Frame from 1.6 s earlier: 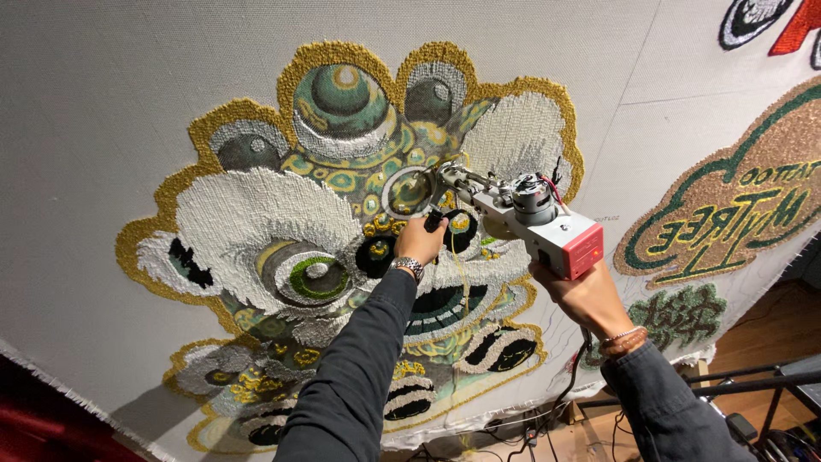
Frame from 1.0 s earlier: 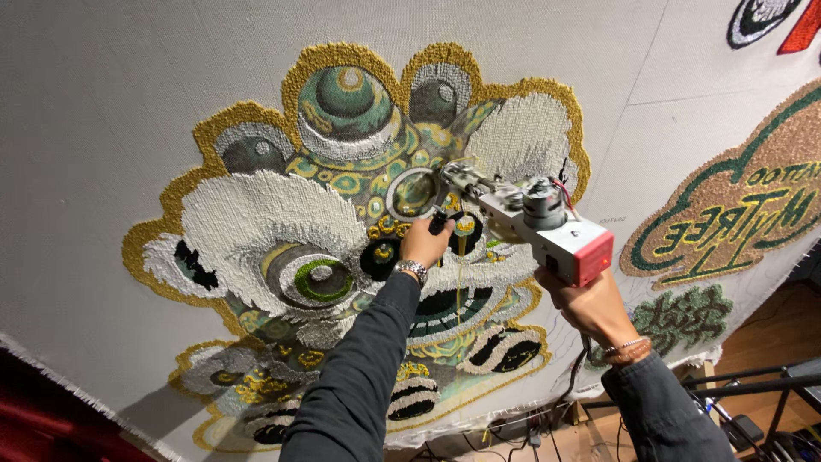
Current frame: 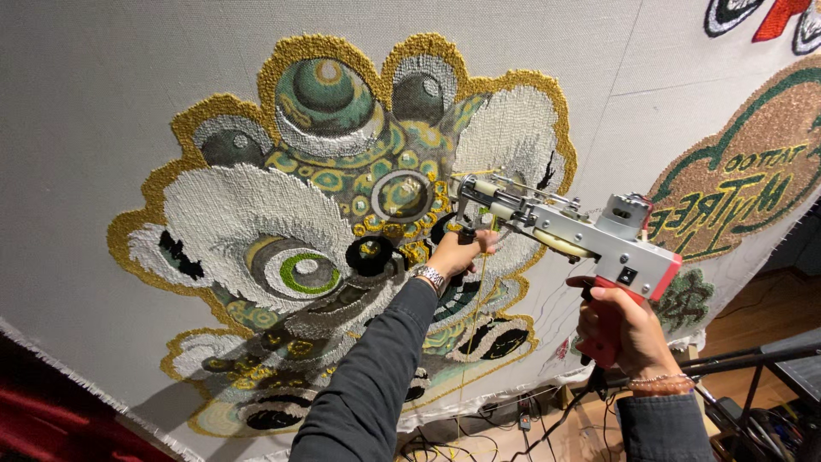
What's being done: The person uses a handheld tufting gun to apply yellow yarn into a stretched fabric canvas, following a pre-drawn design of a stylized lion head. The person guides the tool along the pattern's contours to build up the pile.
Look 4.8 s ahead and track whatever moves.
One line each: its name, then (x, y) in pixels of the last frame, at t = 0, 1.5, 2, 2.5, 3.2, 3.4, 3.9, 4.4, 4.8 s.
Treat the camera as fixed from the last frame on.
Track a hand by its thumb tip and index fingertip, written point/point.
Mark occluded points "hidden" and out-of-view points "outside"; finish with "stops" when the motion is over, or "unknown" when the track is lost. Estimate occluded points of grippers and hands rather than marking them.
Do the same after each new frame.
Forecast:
silver and red tufting gun: (590, 246) (521, 217) (523, 225) (511, 223) (512, 221) (515, 221) (515, 215) (522, 214) (530, 218)
left hand: (487, 243)/(490, 241) (449, 214)/(437, 230) (443, 207)/(435, 225) (436, 206)/(428, 214) (436, 198)/(427, 214) (438, 198)/(428, 212) (435, 193)/(428, 209) (443, 193)/(429, 203) (440, 202)/(432, 201)
right hand: (598, 291)/(584, 293) (517, 261)/(524, 257) (517, 270)/(516, 265) (508, 271)/(519, 245) (514, 267)/(528, 227) (520, 268)/(531, 232) (527, 263)/(542, 247) (547, 261)/(556, 226) (577, 237)/(565, 196)

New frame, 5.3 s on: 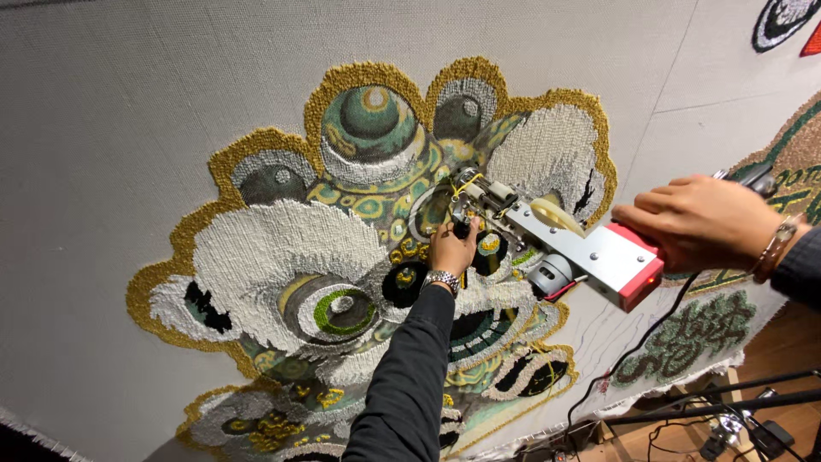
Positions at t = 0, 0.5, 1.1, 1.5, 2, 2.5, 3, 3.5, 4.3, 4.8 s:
silver and red tufting gun: (575, 244) (579, 242) (592, 242) (592, 245) (642, 278) (647, 277) (627, 283) (616, 279) (621, 277) (618, 264)
left hand: (478, 220)/(455, 229) (479, 218)/(460, 231) (478, 224)/(459, 230) (485, 226)/(469, 234) (531, 246)/(524, 265) (532, 265)/(531, 265) (506, 275)/(507, 281) (497, 280)/(496, 282) (508, 277)/(502, 281) (502, 272)/(501, 276)
right hand: (643, 252)/(612, 213) (645, 239)/(614, 194) (644, 234)/(626, 190) (653, 222)/(614, 187) (704, 317)/(689, 268) (674, 338)/(647, 323) (647, 338)/(622, 327) (638, 333)/(615, 323) (640, 330)/(622, 325) (638, 317)/(613, 310)

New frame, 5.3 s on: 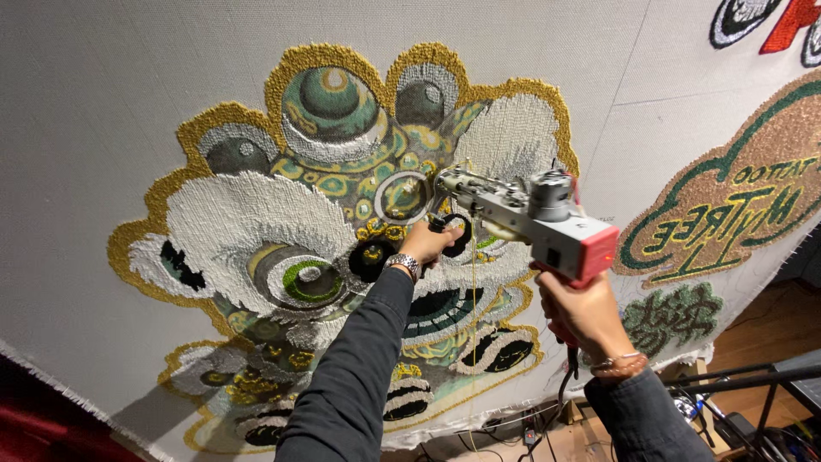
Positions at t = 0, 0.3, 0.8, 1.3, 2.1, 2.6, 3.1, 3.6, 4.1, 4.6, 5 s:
silver and red tufting gun: (539, 223) (519, 227) (529, 237) (524, 236) (511, 235) (505, 246) (597, 250) (598, 271) (597, 288) (596, 289) (591, 291)
left hand: (460, 232)/(449, 240) (450, 218)/(435, 226) (451, 216)/(440, 223) (449, 214)/(433, 228) (447, 209)/(439, 214) (446, 200)/(455, 206) (500, 231)/(504, 246) (494, 251)/(496, 247) (433, 192)/(425, 181) (424, 180)/(423, 181) (422, 179)/(421, 179)
right hand: (539, 275)/(537, 269) (516, 278)/(525, 260) (525, 287)/(528, 286) (519, 288)/(525, 272) (517, 289)/(537, 279) (524, 294)/(530, 256) (608, 309)/(584, 280) (602, 331)/(573, 307) (600, 349)/(572, 324) (598, 354)/(570, 328) (595, 353)/(570, 334)

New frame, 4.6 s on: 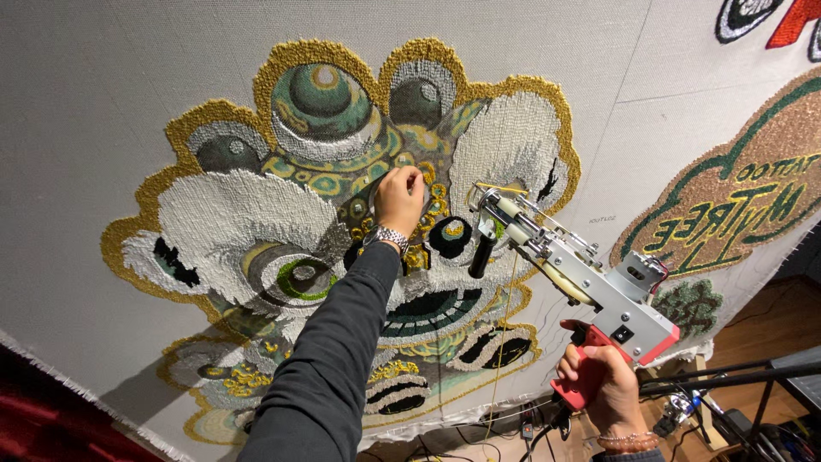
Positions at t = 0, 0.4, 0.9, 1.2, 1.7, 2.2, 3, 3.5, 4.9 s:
silver and red tufting gun: (590, 286) (586, 288) (587, 287) (585, 288) (584, 291) (581, 291) (567, 287) (572, 290) (566, 250)
left hand: (419, 175)/(417, 177) (416, 174)/(415, 174) (415, 156)/(415, 156) (428, 181)/(423, 187) (431, 186)/(426, 193) (444, 218)/(441, 221) (475, 268)/(474, 250) (464, 280)/(474, 277) (466, 248)/(461, 254)
right hand: (591, 351)/(564, 325) (588, 350)/(564, 331) (590, 350)/(567, 331) (587, 348)/(564, 332) (586, 356)/(560, 335) (587, 357)/(560, 335) (582, 352)/(545, 337) (585, 350)/(552, 338) (575, 308)/(545, 298)

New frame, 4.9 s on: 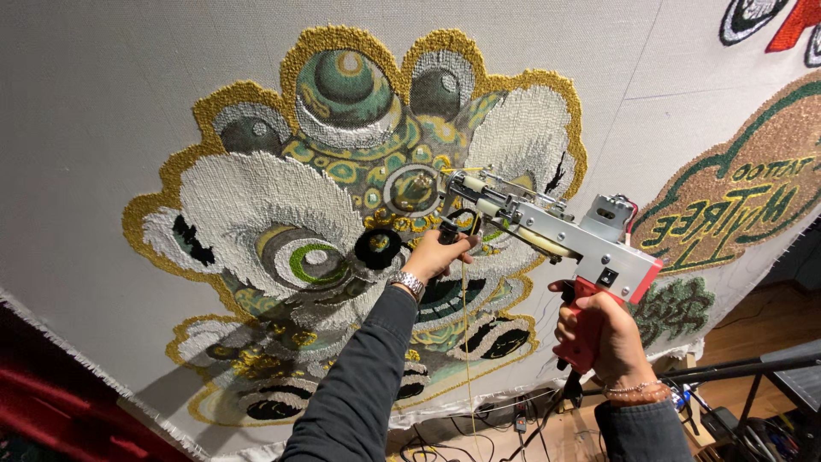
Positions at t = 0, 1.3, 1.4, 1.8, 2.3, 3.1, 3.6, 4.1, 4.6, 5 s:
silver and red tufting gun: (575, 245) (559, 230) (552, 223) (526, 212) (524, 217) (524, 218) (533, 226) (581, 244) (597, 251) (608, 251)
left hand: (474, 240)/(468, 246) (468, 226)/(461, 235) (464, 220)/(457, 230) (441, 202)/(422, 214) (440, 201)/(430, 211) (432, 199)/(418, 208) (433, 205)/(417, 215) (488, 236)/(487, 221) (498, 237)/(497, 217) (504, 238)/(498, 239)
right hand: (583, 301)/(553, 290) (563, 283)/(557, 286) (554, 278)/(548, 280) (511, 262)/(510, 265) (511, 262)/(501, 265) (509, 256)/(494, 262) (518, 262)/(497, 267) (581, 311)/(552, 294) (595, 319)/(567, 299) (606, 320)/(578, 298)

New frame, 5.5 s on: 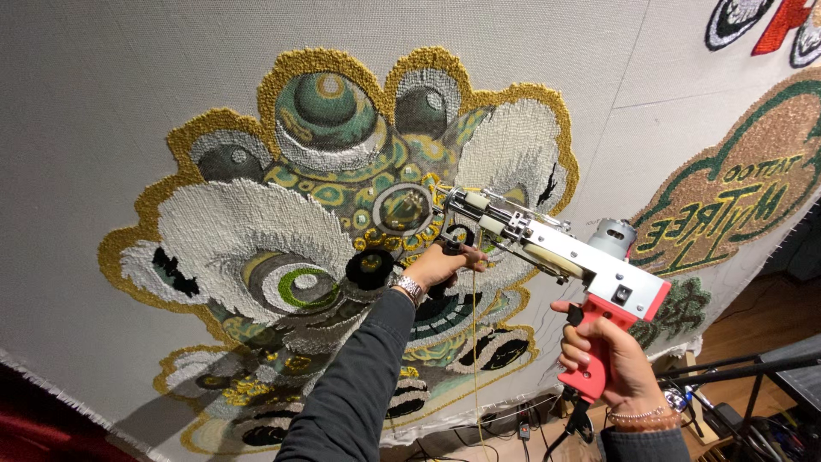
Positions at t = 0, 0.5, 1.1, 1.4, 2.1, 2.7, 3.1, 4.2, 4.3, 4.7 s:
silver and red tufting gun: (580, 257) (570, 247) (578, 253) (593, 259) (589, 241) (597, 239) (592, 236) (546, 217) (535, 217) (533, 217)
left hand: (469, 255)/(479, 258) (462, 253)/(475, 255) (475, 253)/(478, 256) (486, 250)/(486, 257) (486, 240)/(484, 242) (490, 242)/(490, 245) (485, 243)/(488, 247) (459, 217)/(443, 226) (451, 210)/(436, 220) (447, 204)/(437, 217)
right hand: (584, 326)/(555, 307) (573, 314)/(545, 296) (581, 319)/(552, 303) (598, 325)/(568, 307) (593, 306)/(564, 289) (602, 302)/(573, 288) (597, 299)/(569, 285) (543, 277)/(540, 270) (533, 276)/(533, 272) (530, 274)/(529, 277)

